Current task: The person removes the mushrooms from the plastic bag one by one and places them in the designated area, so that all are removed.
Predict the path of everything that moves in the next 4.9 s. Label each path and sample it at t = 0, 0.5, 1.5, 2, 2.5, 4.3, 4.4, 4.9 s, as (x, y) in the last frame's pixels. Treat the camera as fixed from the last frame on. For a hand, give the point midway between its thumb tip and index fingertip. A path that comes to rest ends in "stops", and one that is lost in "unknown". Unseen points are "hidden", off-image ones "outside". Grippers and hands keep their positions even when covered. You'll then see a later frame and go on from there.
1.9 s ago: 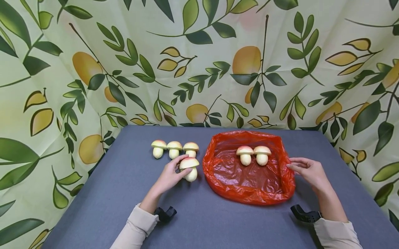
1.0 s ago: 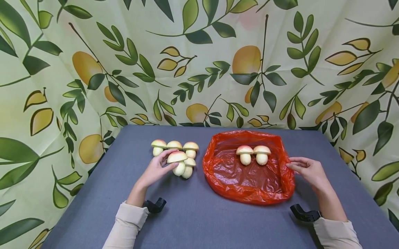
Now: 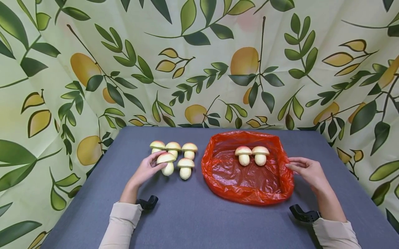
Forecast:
left hand: (167, 159) (167, 163) (168, 166) (167, 163) (166, 162) (166, 159) (167, 158) (181, 162)

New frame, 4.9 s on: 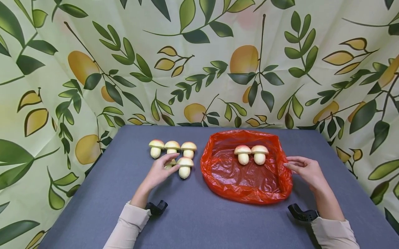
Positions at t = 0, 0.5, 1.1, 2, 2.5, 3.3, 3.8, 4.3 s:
left hand: (180, 161) (194, 161) (212, 159) (236, 162) (244, 160) (253, 157) (249, 158) (245, 156)

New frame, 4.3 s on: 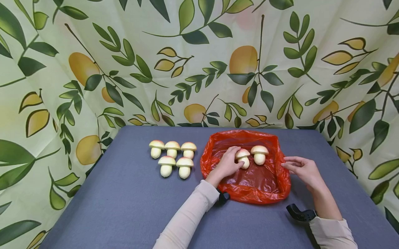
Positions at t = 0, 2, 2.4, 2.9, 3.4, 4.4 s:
cream toy mushroom with red-tinted cap: (243, 158) (243, 158) (242, 158) (240, 160) (233, 163) (214, 169)
left hand: (245, 156) (245, 152) (244, 153) (242, 155) (236, 158) (216, 165)

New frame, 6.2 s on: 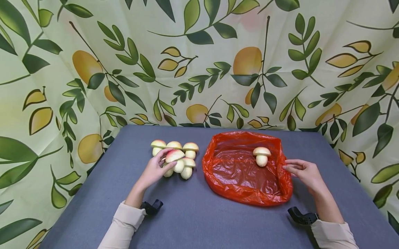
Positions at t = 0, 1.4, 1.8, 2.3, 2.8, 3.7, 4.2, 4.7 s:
cream toy mushroom with red-tinted cap: (176, 160) (156, 160) (152, 161) (151, 164) stops
left hand: (176, 156) (155, 155) (151, 156) (150, 159) (149, 162) (150, 160) stops

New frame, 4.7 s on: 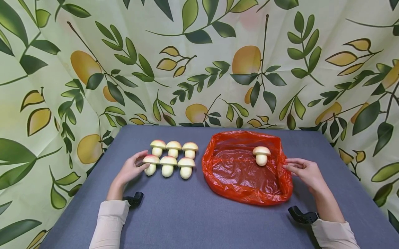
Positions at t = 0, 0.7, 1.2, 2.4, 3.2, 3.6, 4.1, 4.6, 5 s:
left hand: (149, 158) (151, 153) (171, 154) (211, 155) (230, 158) (240, 159) (250, 161) (257, 158) (263, 158)

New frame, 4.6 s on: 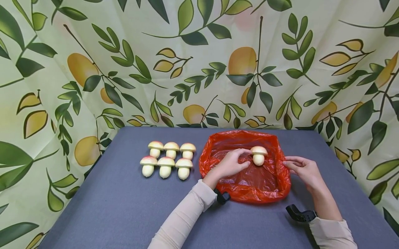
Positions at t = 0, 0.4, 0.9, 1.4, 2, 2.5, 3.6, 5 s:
cream toy mushroom with red-tinted cap: (259, 155) (259, 155) (259, 156) (261, 156) (260, 157) (260, 157) (253, 164) (251, 162)
left hand: (254, 158) (260, 158) (268, 158) (268, 159) (263, 158) (268, 158) (258, 160) (255, 157)

